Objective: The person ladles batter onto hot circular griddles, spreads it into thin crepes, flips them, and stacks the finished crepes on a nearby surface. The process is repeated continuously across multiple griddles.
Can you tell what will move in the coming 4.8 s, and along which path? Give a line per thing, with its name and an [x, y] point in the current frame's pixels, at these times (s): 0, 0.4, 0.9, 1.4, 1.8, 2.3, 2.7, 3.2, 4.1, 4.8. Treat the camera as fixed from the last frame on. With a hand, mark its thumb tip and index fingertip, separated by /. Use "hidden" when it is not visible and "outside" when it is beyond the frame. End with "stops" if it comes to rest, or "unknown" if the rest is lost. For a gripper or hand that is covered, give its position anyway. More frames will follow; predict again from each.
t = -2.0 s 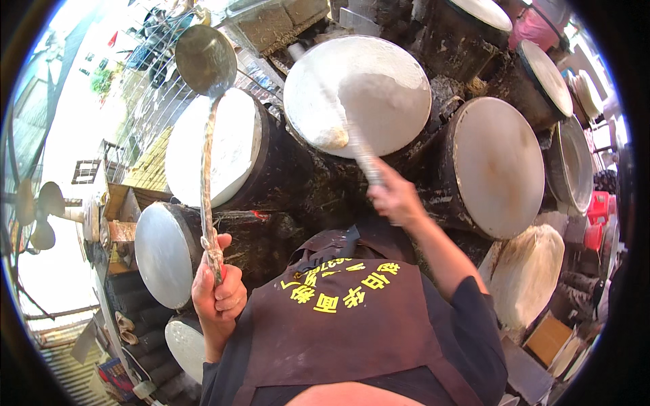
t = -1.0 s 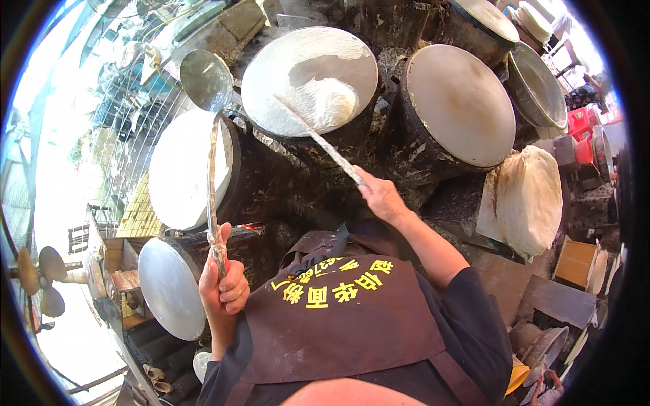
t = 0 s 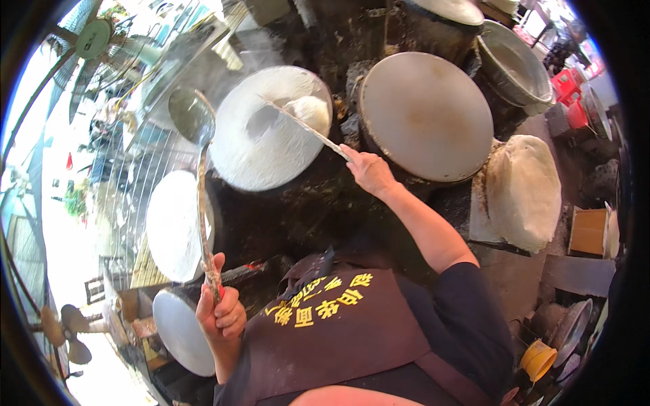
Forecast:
long-handled metal ladle: [202, 188] [211, 170] [219, 170] [211, 198] [216, 214] [240, 230] [222, 211] [259, 181] [236, 297] [220, 342]
long flat spreader stick: [308, 128] [297, 98] [282, 92] [313, 93] [309, 86] [283, 103] [326, 133] [285, 180] [254, 203] [248, 393]
left hand: [199, 286]/[216, 256] [203, 268]/[221, 240] [208, 264]/[226, 236] [205, 279]/[222, 256] [212, 296]/[228, 273] [234, 286]/[248, 268] [227, 244]/[233, 232] [290, 198]/[285, 196] [245, 345]/[244, 322] [241, 384]/[241, 366]
right hand: [347, 163]/[341, 143] [325, 130]/[320, 115] [323, 128]/[314, 107] [332, 145]/[325, 123] [330, 131]/[323, 111] [327, 129]/[310, 115] [354, 171]/[344, 148] [320, 227]/[313, 202] [306, 234]/[282, 214] [205, 258]/[186, 259]

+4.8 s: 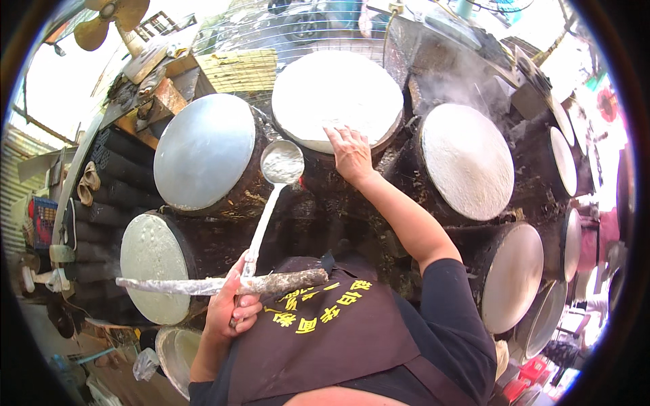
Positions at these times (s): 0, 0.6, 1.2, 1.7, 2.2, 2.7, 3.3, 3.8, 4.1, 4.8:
long-handled metal ladle: [266, 216] [256, 207] [243, 222] [350, 281] [428, 317] [405, 338] [278, 391] [226, 374] [246, 381] [255, 392]
long flat spreader stick: [221, 285] [241, 298] [205, 312] [260, 325] [351, 372] [334, 393] outside [223, 379] [228, 360] [283, 381]
cooked round crepe: [337, 99] [333, 46] [420, 200] [461, 358] [472, 371] [467, 367] [460, 401] stops
left hand: [233, 273]/[246, 254] [230, 285]/[243, 263] [217, 300]/[222, 270] [264, 320]/[284, 301] [356, 370]/[370, 351] [334, 396]/[345, 375] outside/[269, 395] [251, 392]/[239, 384] [265, 401]/[251, 393] outside/[269, 404]
right hand: [336, 147]/[326, 126] [364, 35]/[354, 23] [456, 230]/[462, 207] [484, 359]/[496, 354] [462, 403]/[465, 402] [450, 401]/[453, 402] outside [276, 394]/[263, 386] [282, 385]/[269, 373] [322, 387]/[307, 380]

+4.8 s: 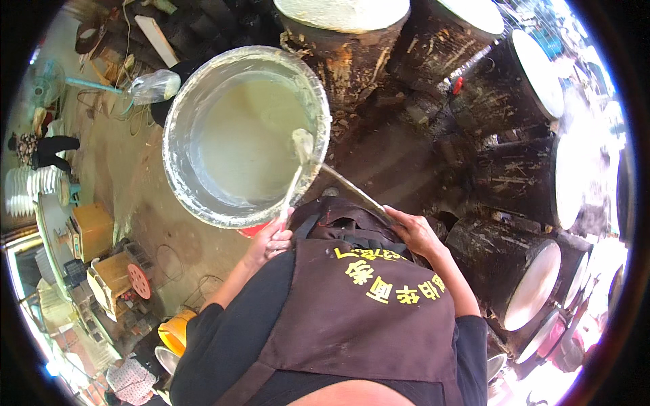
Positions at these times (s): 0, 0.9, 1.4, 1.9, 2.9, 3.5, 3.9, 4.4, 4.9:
long-handled metal ladle: [295, 181] [287, 165] [295, 134] [282, 138] [271, 141] [283, 121] [454, 126] [544, 300] [538, 312]
long flat spreader stick: [353, 189] [316, 160] [418, 131] [402, 114] [384, 121] [405, 140] [459, 156] [510, 321] [503, 324]
left hand: [279, 220]/[289, 211] [266, 228]/[278, 207] [281, 189]/[292, 172] [276, 193]/[281, 178] [272, 192]/[273, 180] [295, 196]/[285, 176] [420, 169]/[418, 147] [533, 292]/[532, 288] [535, 289]/[540, 295]
right hand: [394, 227]/[387, 206] [375, 209]/[367, 187] [425, 193]/[430, 174] [407, 160]/[415, 145] [388, 158]/[394, 145] [410, 192]/[414, 180] [451, 233]/[464, 216] [471, 341]/[482, 342] [469, 331]/[478, 335]

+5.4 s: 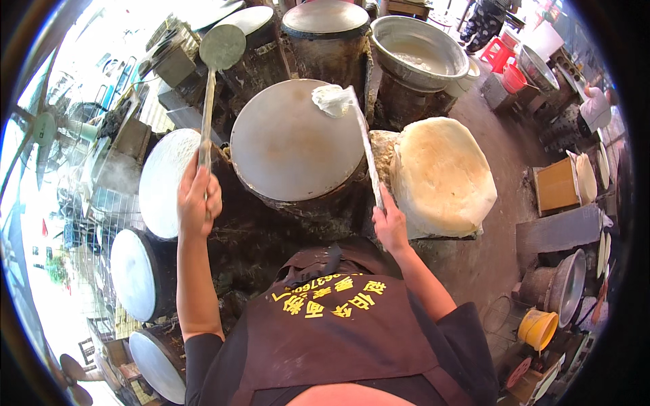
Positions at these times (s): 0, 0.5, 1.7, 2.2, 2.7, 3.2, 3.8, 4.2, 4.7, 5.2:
long-handled metal ladle: [208, 112] [163, 194] [142, 214] [159, 211] [159, 219] [161, 222] [160, 236] [164, 227] [168, 225] [177, 223]
long flat spreader stick: [368, 149] [337, 128] [305, 108] [276, 119] [278, 126] [293, 101] [277, 151] [295, 150] [297, 133] [329, 125]
left hand: [202, 168]/[203, 149] [165, 281]/[181, 256] [174, 320]/[182, 293] [195, 322]/[204, 292] [197, 327]/[207, 298] [203, 333]/[215, 304] [211, 337]/[217, 308] [210, 334]/[222, 304] [218, 336]/[230, 304] [200, 324]/[218, 295]
right hand: [374, 208]/[379, 184] [343, 173]/[346, 151] [332, 153]/[326, 134] [316, 151]/[305, 136] [332, 142]/[317, 127] [334, 135]/[317, 122] [341, 140]/[320, 141] [354, 127]/[339, 128] [358, 117]/[348, 118] [385, 187]/[374, 167]

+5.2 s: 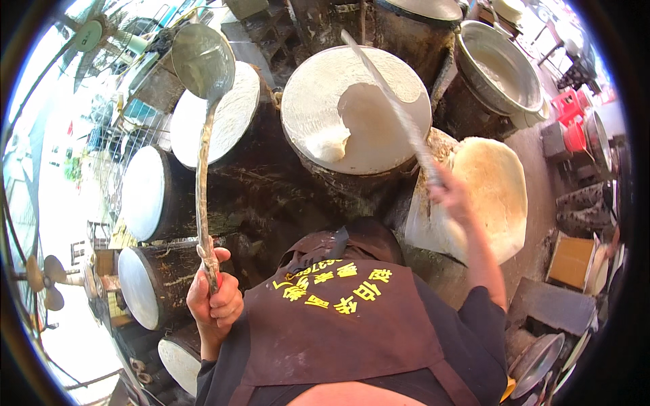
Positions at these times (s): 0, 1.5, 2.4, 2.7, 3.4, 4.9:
long-handled metal ladle: [203, 157] [270, 153] [320, 115] [334, 119] [312, 145] [297, 175]
long flat spreader stick: [396, 107] [401, 145] [385, 87] [404, 96] [388, 123] [425, 154]
left hand: [195, 271]/[223, 246] [220, 261]/[254, 229] [262, 223]/[294, 197] [275, 207]/[308, 187] [255, 228]/[287, 209] [280, 218]/[291, 205]
right hand: [429, 192]/[425, 167] [409, 194]/[413, 174] [411, 138]/[413, 116] [409, 152]/[414, 130] [394, 168]/[397, 145] [423, 191]/[424, 166]

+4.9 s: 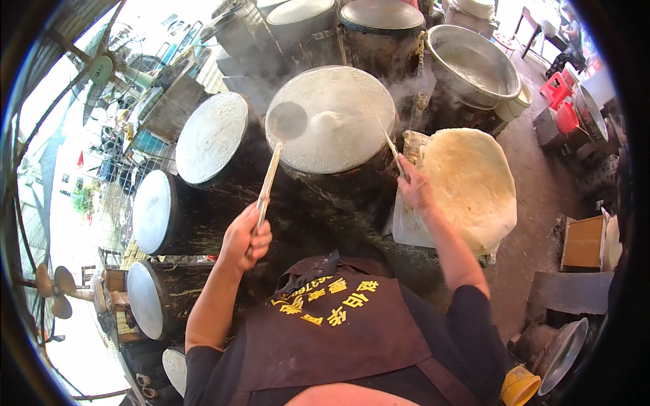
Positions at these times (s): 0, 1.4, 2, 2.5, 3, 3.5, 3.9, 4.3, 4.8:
long-handled metal ladle: [271, 173] [230, 240] [192, 314] [203, 405] outside outside outside outside outside
long flat spreader stick: [392, 148] [327, 200] [197, 228] [206, 328] [195, 335] [214, 347] [214, 354] [219, 384] outside
left hand: [259, 208]/[269, 199] [223, 294]/[230, 275] [207, 335]/[205, 318] outside outside outside outside outside outside
right hand: [397, 183]/[393, 160] [371, 252]/[364, 230] [256, 262]/[237, 244] [226, 315]/[223, 310] [203, 321]/[206, 321] [212, 321]/[215, 324] [210, 332]/[215, 333] [218, 375]/[224, 375] outside

